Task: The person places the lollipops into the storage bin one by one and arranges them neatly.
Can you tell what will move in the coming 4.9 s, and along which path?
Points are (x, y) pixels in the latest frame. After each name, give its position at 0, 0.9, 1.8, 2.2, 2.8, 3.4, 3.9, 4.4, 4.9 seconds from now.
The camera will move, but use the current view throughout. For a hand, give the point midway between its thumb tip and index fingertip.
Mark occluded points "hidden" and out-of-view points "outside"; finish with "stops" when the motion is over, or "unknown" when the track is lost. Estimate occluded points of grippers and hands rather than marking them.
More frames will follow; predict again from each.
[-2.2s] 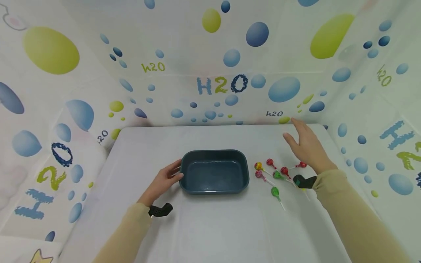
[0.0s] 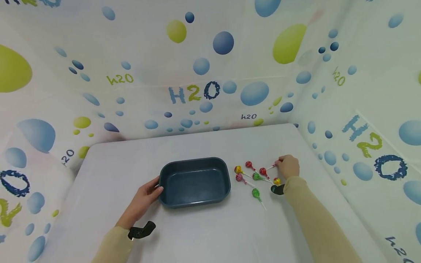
red lollipop: (276, 165) (243, 140) (180, 176) (173, 185) (171, 187) (171, 185) stops
right hand: (272, 161) (238, 137) (172, 172) (164, 183) (162, 185) (163, 183) (172, 168) (243, 138) (269, 150)

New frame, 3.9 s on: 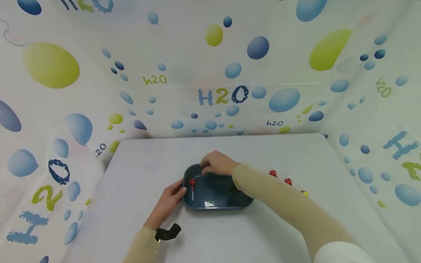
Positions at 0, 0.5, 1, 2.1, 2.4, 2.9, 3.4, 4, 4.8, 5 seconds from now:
yellow lollipop: (305, 194) (305, 194) (305, 194) (307, 192) (307, 191) (307, 178) (280, 165) (244, 167) (203, 184) (201, 184)
right hand: (197, 169) (270, 145) (297, 159) (297, 188) (298, 187) (299, 173) (274, 161) (236, 162) (197, 181) (195, 181)

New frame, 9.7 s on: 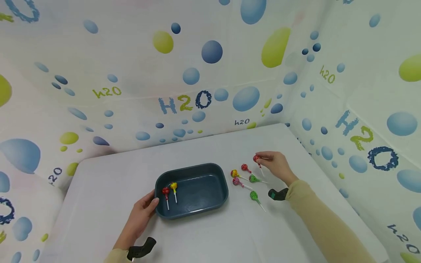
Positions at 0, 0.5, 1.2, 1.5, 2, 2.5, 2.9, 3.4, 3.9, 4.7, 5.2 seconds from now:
red lollipop: (257, 161) (223, 162) (185, 187) (183, 189) (181, 189) (180, 189) (180, 188) stops
right hand: (251, 158) (218, 159) (178, 183) (176, 185) (174, 183) (172, 183) (172, 183) (182, 168) (246, 141) (237, 166) (238, 162)

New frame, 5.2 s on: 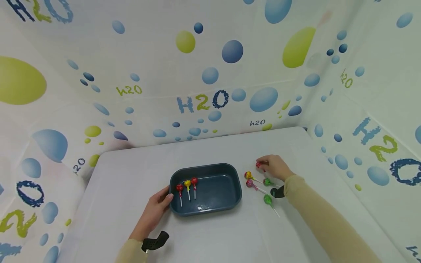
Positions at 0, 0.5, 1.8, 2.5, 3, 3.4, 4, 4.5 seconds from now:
red lollipop: (259, 166) (244, 155) (204, 189) stops
right hand: (253, 164) (238, 154) (197, 185) (196, 185) (195, 186) (195, 186) (202, 162) (247, 135)

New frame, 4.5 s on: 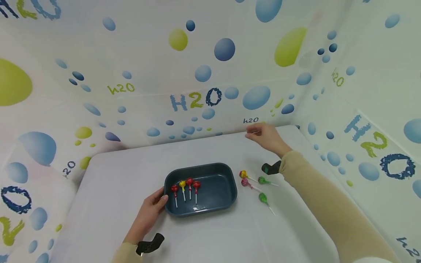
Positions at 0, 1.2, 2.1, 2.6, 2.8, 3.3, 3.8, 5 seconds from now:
green lollipop: (263, 181) (261, 180) (258, 165) (227, 164) (212, 173) (204, 183) (204, 185) (202, 187)
right hand: (241, 134) (254, 179) (251, 164) (221, 163) (206, 170) (197, 177) (196, 179) (197, 180)

